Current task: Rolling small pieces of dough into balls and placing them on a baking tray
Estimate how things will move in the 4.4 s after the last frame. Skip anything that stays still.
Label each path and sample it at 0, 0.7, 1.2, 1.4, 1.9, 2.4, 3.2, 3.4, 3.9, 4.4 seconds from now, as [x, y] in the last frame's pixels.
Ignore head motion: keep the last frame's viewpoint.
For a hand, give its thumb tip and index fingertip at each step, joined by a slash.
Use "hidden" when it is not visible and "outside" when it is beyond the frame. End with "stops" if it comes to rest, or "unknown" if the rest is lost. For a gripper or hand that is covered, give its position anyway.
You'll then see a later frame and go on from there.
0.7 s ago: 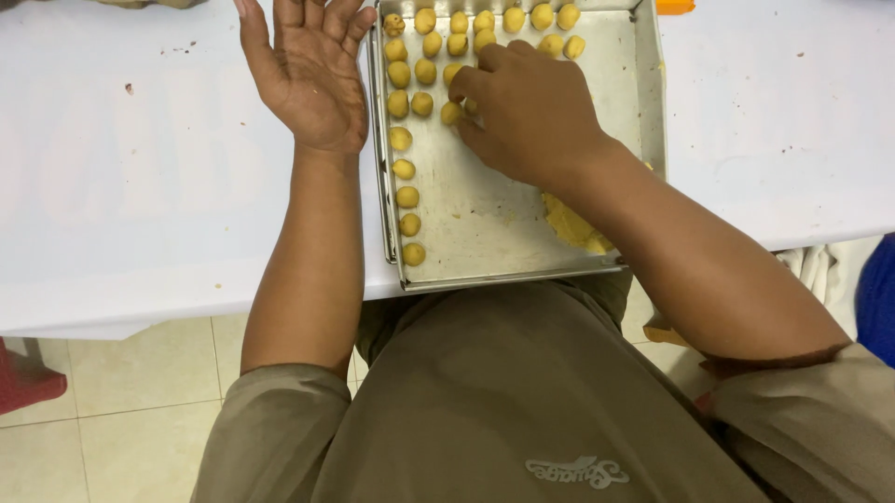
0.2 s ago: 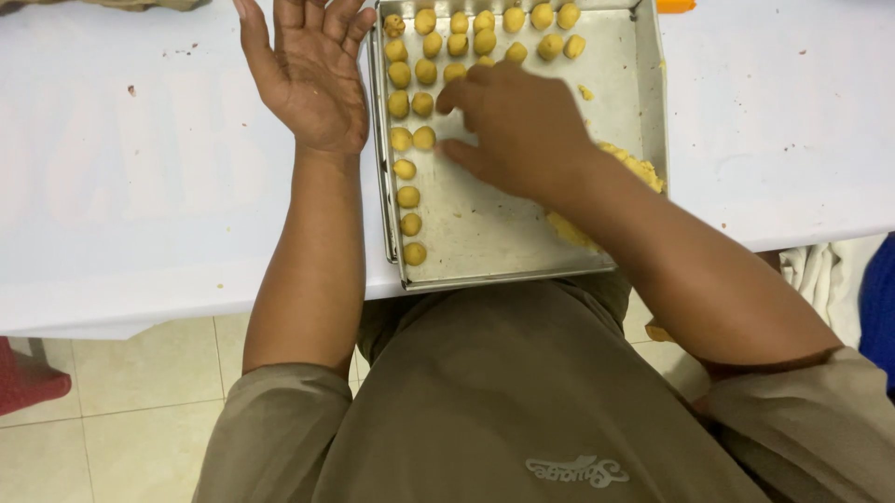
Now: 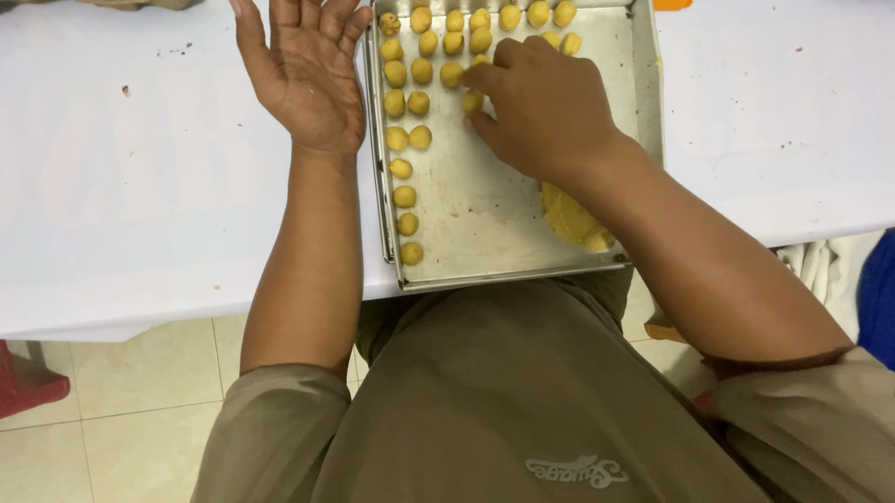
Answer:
small yellow dough ball: [473, 101] [425, 168] stops
small yellow dough ball: [452, 74] [452, 74] [452, 74] [452, 74] [451, 81] [453, 100] [433, 196] stops
right hand: [471, 110]/[463, 78] [436, 183]/[436, 156] [489, 96]/[486, 52] [485, 90]/[487, 59] [459, 78]/[468, 68] [466, 107]/[464, 85] [438, 207]/[430, 181] [435, 205]/[436, 177] [489, 103]/[478, 63] [476, 63]/[492, 43]

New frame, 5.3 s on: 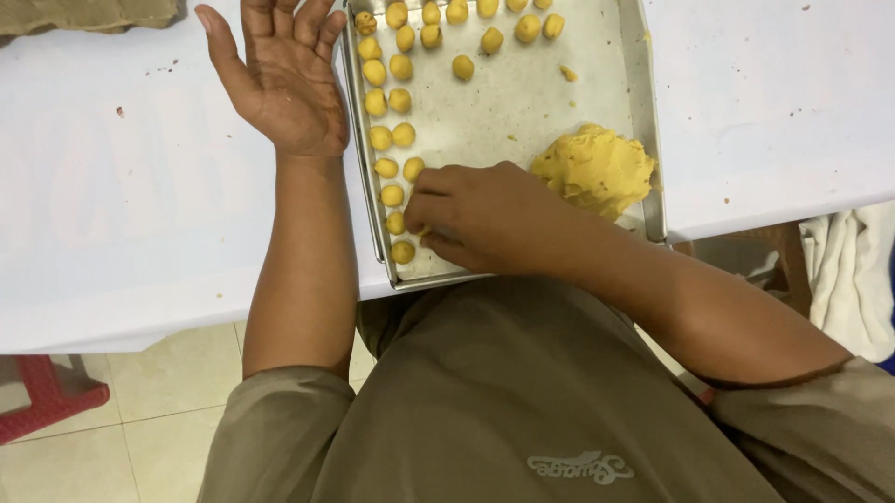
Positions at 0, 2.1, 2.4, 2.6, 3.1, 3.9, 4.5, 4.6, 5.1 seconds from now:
small yellow dough ball: [487, 7] [431, 232] [428, 253] stops
small yellow dough ball: [431, 36] [431, 36] [431, 36] [431, 36] [431, 36] [425, 51] [422, 62] stops
right hand: [427, 237]/[419, 222] [441, 239]/[433, 223] [433, 258]/[435, 233] [484, 195]/[485, 176] [509, 71]/[502, 49] [413, 77]/[395, 46] [438, 66]/[431, 63] [436, 69]/[430, 65] [457, 49]/[439, 13]

